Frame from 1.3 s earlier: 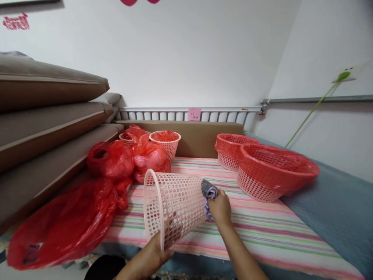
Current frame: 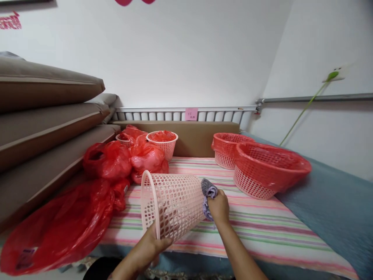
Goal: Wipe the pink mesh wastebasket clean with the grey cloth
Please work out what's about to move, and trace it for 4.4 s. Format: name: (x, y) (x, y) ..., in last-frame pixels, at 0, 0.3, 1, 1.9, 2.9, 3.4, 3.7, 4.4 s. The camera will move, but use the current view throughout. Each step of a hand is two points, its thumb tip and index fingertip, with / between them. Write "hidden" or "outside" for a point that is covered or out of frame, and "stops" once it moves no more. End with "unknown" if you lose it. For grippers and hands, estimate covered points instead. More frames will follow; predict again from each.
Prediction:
grey cloth: (209, 193) (199, 193) (204, 193) (171, 205) (168, 199) (208, 189) (206, 191) (191, 192)
left hand: (175, 236)/(170, 202) (177, 228)/(168, 196) (173, 236)/(176, 214) (178, 229)/(174, 203) (177, 234)/(180, 216) (177, 247)/(178, 216) (176, 224)/(163, 193) (177, 230)/(171, 205)
right hand: (212, 194)/(209, 190) (202, 198)/(197, 189) (208, 196)/(204, 187) (178, 210)/(173, 192) (174, 205)/(166, 188) (211, 191)/(208, 185) (210, 194)/(208, 186) (195, 197)/(190, 185)

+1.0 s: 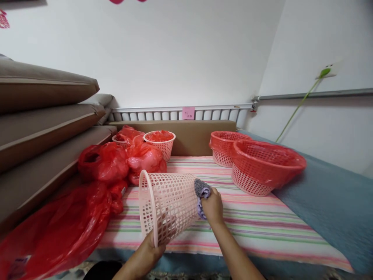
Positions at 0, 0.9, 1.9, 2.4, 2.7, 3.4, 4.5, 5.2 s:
grey cloth: (202, 193) (169, 207) (165, 201) (207, 189) (205, 191) (189, 193) (175, 201) (206, 193)
left hand: (171, 239)/(174, 217) (177, 232)/(172, 205) (175, 237)/(178, 218) (176, 251)/(176, 218) (174, 227)/(161, 195) (175, 233)/(169, 207) (173, 235)/(172, 212) (175, 224)/(163, 196)
right hand: (206, 196)/(203, 187) (176, 212)/(170, 194) (172, 207)/(164, 190) (209, 191)/(207, 185) (209, 194)/(206, 186) (194, 198)/(188, 186) (182, 205)/(175, 191) (210, 195)/(207, 188)

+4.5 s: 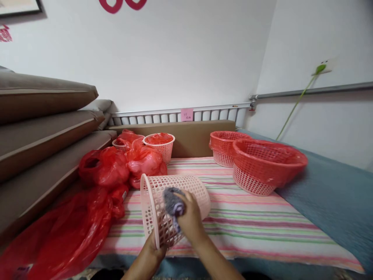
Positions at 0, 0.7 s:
grey cloth: (174, 204) (207, 194)
left hand: (173, 238)/(172, 215) (174, 227)/(163, 199)
right hand: (182, 207)/(174, 193) (211, 196)/(207, 189)

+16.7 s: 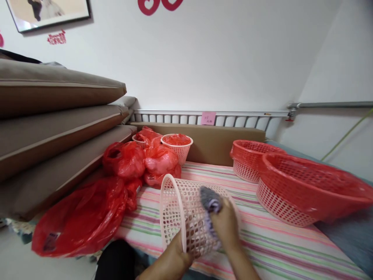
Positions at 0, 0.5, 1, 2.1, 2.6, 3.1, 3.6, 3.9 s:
grey cloth: (210, 203) (231, 205) (218, 204) (201, 215) (238, 205) (192, 205) (235, 207) (204, 207)
left hand: (210, 254)/(205, 219) (203, 252)/(200, 221) (203, 251)/(200, 218) (202, 252)/(204, 227) (202, 250)/(208, 231) (205, 269)/(210, 237) (204, 242)/(199, 207) (206, 248)/(202, 216)
right hand: (214, 210)/(210, 197) (232, 207)/(230, 201) (220, 209)/(219, 199) (206, 227)/(202, 205) (240, 207)/(238, 203) (197, 212)/(188, 192) (239, 210)/(236, 203) (209, 217)/(203, 198)

